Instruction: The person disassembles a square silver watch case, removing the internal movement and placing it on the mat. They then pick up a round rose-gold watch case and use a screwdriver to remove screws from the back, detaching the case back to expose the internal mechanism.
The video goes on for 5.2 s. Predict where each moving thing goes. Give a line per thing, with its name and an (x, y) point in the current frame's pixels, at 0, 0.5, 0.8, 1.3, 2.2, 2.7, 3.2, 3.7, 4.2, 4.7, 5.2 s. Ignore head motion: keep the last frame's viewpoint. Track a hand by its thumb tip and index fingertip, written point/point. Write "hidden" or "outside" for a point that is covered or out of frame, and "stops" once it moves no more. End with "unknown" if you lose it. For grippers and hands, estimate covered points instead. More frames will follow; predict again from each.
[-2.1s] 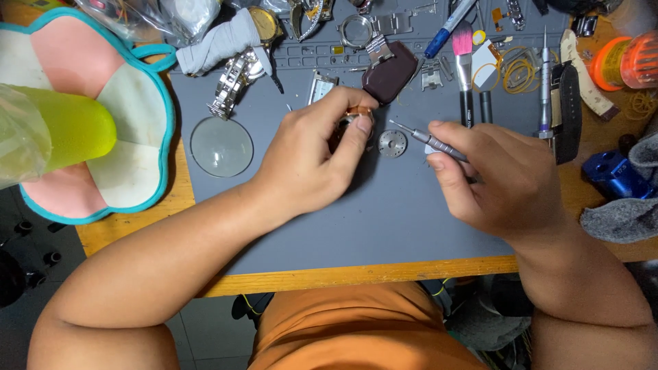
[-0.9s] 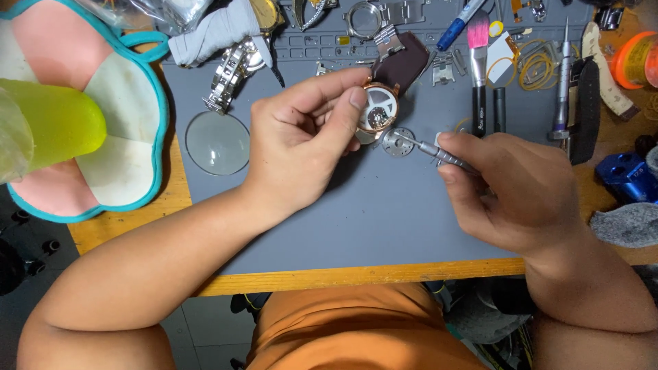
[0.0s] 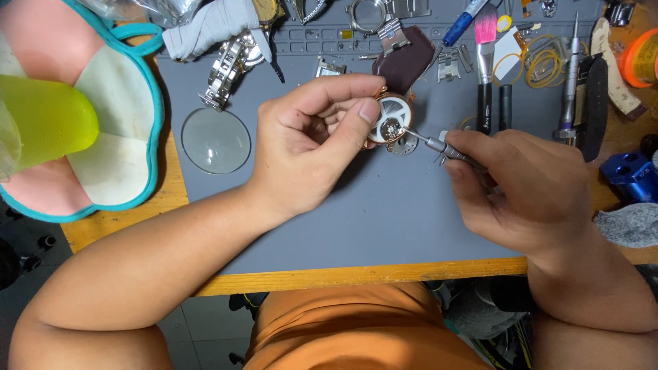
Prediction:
silver precision screwdriver: (455, 154) (458, 156) (458, 156) (459, 155) (454, 157) (455, 158) (455, 158) (452, 156) (453, 154) (448, 147) (441, 150)
round rose-gold watch case: (390, 118) (393, 120) (394, 121) (396, 122) (391, 121) (390, 124) (391, 124) (390, 124) (387, 120) (385, 121) (389, 132)
white plastic movement spacer ring: (391, 115) (393, 117) (394, 118) (395, 120) (388, 119) (387, 122) (388, 122) (387, 121) (383, 119) (382, 119) (391, 130)
left hand: (373, 111)/(379, 86) (376, 112)/(383, 88) (376, 112)/(383, 88) (379, 115)/(387, 87) (389, 135)/(388, 93) (388, 139)/(396, 93) (391, 143)/(397, 95) (390, 142)/(396, 93) (389, 137)/(395, 97) (390, 132)/(392, 99) (396, 132)/(403, 115)
right hand: (457, 159)/(454, 138) (458, 158)/(454, 138) (458, 159)/(454, 138) (459, 157)/(454, 139) (462, 164)/(457, 140) (461, 164)/(456, 142) (459, 165)/(455, 142) (458, 167)/(453, 142) (466, 160)/(460, 140) (463, 159)/(458, 142) (456, 174)/(455, 153)

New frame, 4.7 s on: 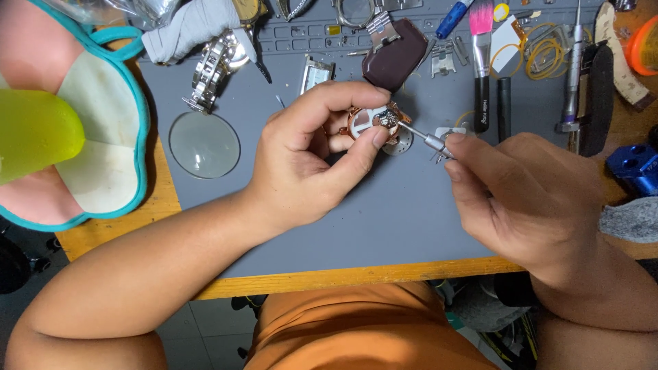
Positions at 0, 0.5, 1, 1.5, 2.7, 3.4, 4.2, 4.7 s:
silver precision screwdriver: (442, 147) (435, 150) (433, 145) (433, 142) (432, 148) (433, 154) (421, 163) (426, 145)
round rose-gold watch case: (373, 123) (377, 136) (375, 121) (375, 120) (374, 130) (371, 138) (374, 128) (376, 121)
white plastic movement spacer ring: (370, 121) (379, 133) (374, 117) (372, 116) (376, 129) hidden hidden (375, 119)
left hand: (379, 135)/(379, 100) (385, 135)/(390, 118) (380, 131)/(381, 103) (381, 131)/(378, 96) (384, 133)/(395, 109) (380, 135)/(400, 119) (378, 144)/(412, 130) (379, 127)/(385, 94)
right hand: (459, 159)/(453, 142) (451, 174)/(449, 154) (454, 163)/(443, 149) (455, 162)/(446, 147) (455, 164)/(444, 148) (455, 167)/(446, 150) (440, 171)/(431, 160) (451, 161)/(439, 152)

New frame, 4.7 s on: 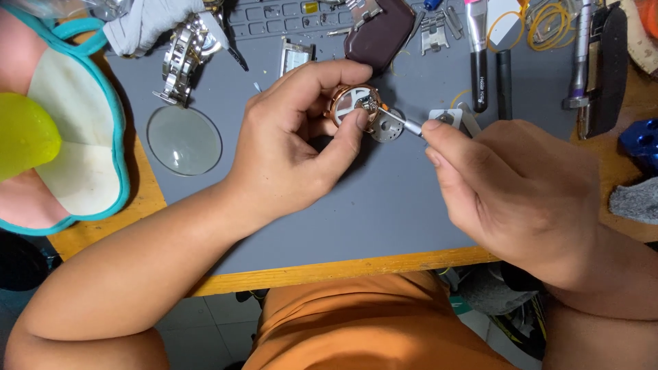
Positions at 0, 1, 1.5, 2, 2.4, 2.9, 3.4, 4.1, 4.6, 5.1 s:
silver precision screwdriver: (416, 129) (407, 131) (417, 114) (418, 115) (416, 122) (419, 124) (405, 122) (407, 135) (446, 238) (532, 207)
round rose-gold watch case: (356, 106) (354, 119) (348, 91) (354, 94) (358, 106) (361, 78) (364, 97) (364, 92) (405, 148) (394, 178)
white plastic movement spacer ring: (355, 104) (351, 93) (348, 88) (353, 89) (366, 102) (360, 78) (364, 96) (354, 102) (394, 159) (428, 148)
watch movement with round dial: (367, 106) (363, 96) (361, 90) (367, 92) (373, 102) (370, 73) (374, 95) (362, 102) (403, 159) (427, 150)
left hand: (360, 113)/(364, 75) (360, 119)/(373, 95) (355, 101)/(353, 60) (360, 103)/(362, 63) (364, 112)/(369, 81) (335, 82)/(359, 31) (345, 96)/(369, 58) (340, 91)/(371, 51) (374, 154)/(408, 108) (387, 190)/(413, 170)
right hand: (444, 145)/(430, 136) (431, 150)/(418, 132) (444, 133)/(431, 116) (443, 133)/(430, 125) (442, 138)/(431, 125) (452, 135)/(433, 125) (443, 134)/(416, 127) (424, 143)/(411, 128) (397, 179)/(459, 195) (440, 153)/(503, 193)

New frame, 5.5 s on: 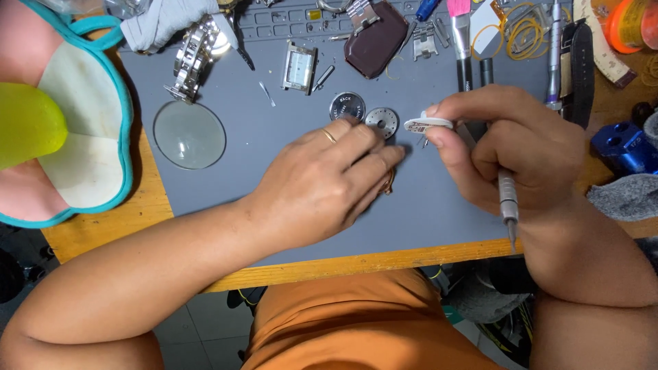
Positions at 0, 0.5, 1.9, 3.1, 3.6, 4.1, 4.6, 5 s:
silver precision screwdriver: (507, 192) (451, 256) (438, 128) (404, 158) (433, 140) (427, 146) (447, 141) (471, 131)
white plastic movement spacer ring: (429, 123) (398, 164) (375, 102) (353, 132) (366, 143) (336, 160) (332, 158) (329, 156)
watch movement with round dial: (426, 126) (398, 161) (367, 102) (354, 88) (366, 107) (347, 107) (369, 114) (373, 128)
left hand: (388, 172)/(402, 150) (383, 156)/(413, 140) (368, 117)/(370, 94) (343, 98)/(357, 45) (361, 117)/(374, 67) (342, 99)/(365, 59) (357, 114)/(376, 59) (374, 137)/(387, 100)
right hand: (439, 142)/(486, 174) (406, 171)/(420, 178) (442, 135)/(429, 110) (421, 156)/(403, 152) (439, 149)/(433, 131) (435, 153)/(428, 136) (450, 148)/(441, 128) (440, 142)/(465, 123)

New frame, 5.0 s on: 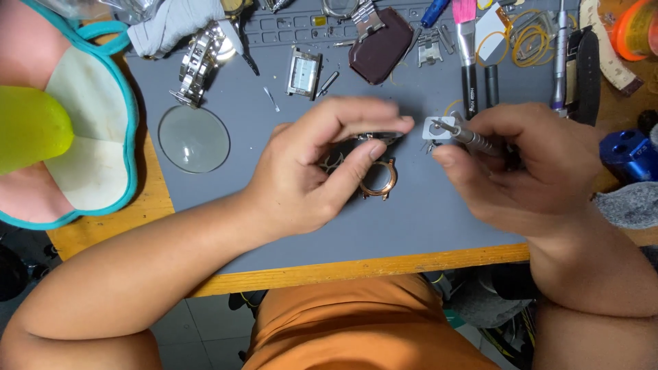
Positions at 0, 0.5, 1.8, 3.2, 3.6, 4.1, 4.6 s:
silver precision screwdriver: (474, 140) (471, 154) (433, 147) (433, 157) (433, 154) (429, 156) (427, 156)
watch movement with round dial: (375, 138) (387, 153) (383, 124) (380, 142) stops
left hand: (376, 147)/(389, 111) (377, 157)/(385, 156) (374, 138)/(380, 100) (374, 154)/(389, 121) stops
right hand: (443, 151)/(467, 132) (443, 163)/(459, 136) (456, 149)/(444, 134) (446, 162)/(434, 144) (450, 163)/(434, 144) (442, 163)/(430, 147) (441, 161)/(426, 146)

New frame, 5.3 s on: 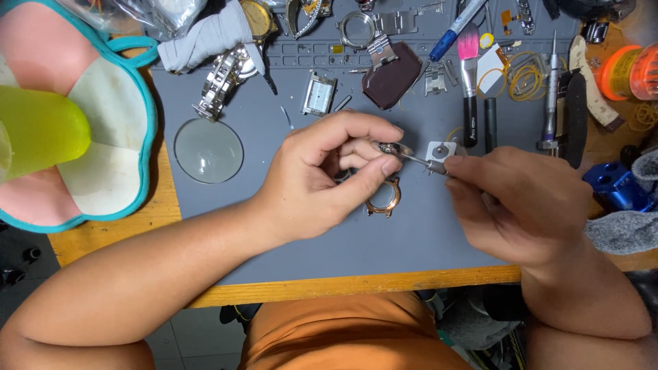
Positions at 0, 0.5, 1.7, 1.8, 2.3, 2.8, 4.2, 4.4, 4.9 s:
silver precision screwdriver: (440, 168) (438, 169) (442, 174) (443, 173) (445, 181) (437, 175) hidden hidden hidden
watch movement with round dial: (395, 150) (389, 151) (392, 163) (394, 165) (395, 175) (389, 167) (406, 184) stops
left hand: (389, 164)/(395, 139) (389, 158)/(396, 143) (393, 166)/(406, 157) (395, 167)/(408, 160) (397, 179)/(409, 171) (396, 171)/(403, 168) (399, 193)/(418, 170) (397, 195)/(415, 171) (389, 198)/(405, 170)
right hand: (452, 178)/(452, 163) (452, 178)/(449, 171) (457, 178)/(451, 170) (457, 182)/(449, 169) (461, 189)/(448, 173) (460, 182)/(447, 172) (407, 183)/(429, 185) (408, 186)/(430, 189) (407, 190)/(426, 190)

